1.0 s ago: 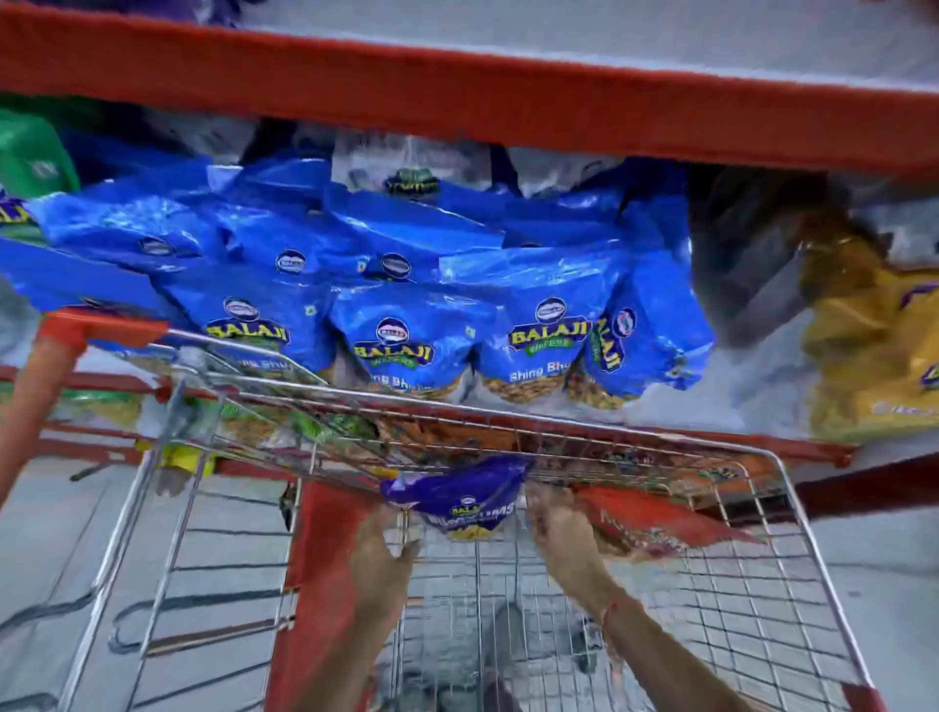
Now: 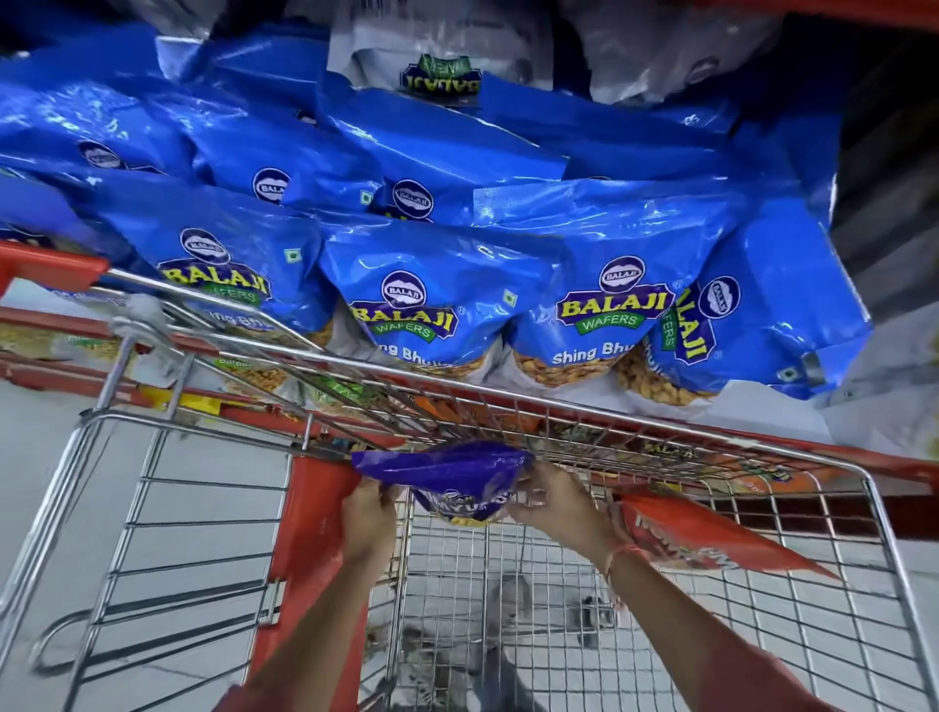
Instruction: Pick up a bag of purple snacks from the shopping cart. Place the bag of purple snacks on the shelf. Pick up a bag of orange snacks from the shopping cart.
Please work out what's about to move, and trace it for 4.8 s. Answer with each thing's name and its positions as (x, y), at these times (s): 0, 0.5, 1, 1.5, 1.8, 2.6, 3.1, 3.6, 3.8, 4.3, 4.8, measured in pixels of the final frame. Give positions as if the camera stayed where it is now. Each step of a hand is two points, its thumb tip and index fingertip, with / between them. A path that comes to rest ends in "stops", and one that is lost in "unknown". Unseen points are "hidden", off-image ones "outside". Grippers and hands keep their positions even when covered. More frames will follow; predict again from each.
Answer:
purple Numyums snack bag: (452, 482) (460, 480) (466, 500) (593, 274) hidden hidden outside hidden hidden hidden hidden
left hand: (389, 488)/(397, 483) (399, 495)/(407, 470) (373, 487)/(375, 495) (248, 136)/(173, 194) unknown
right hand: (507, 516)/(505, 475) (499, 489)/(505, 480) (529, 525)/(535, 507) unknown

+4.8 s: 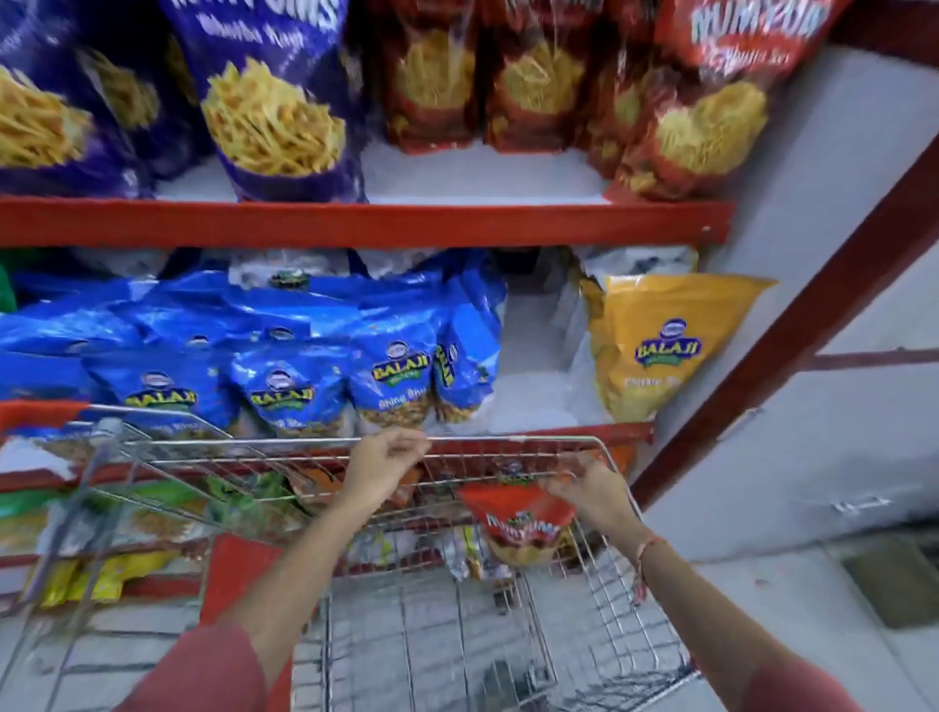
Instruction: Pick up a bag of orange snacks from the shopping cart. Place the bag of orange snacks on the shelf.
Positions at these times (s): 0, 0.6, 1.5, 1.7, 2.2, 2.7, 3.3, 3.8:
orange Numyums snack bag: (521, 521) (522, 517) (513, 410) (518, 308) outside outside (500, 29) (510, 47)
left hand: (423, 455)/(429, 448) (486, 522)/(476, 516) (454, 401)/(449, 400) (445, 294)/(440, 289) outside outside (382, 12)/(432, 54) (384, 51)/(436, 101)
right hand: (527, 495)/(549, 467) (553, 525)/(556, 514) (571, 423)/(597, 460) (591, 323)/(617, 370) outside/(649, 7) outside (593, 37)/(544, 86) (612, 75)/(556, 126)

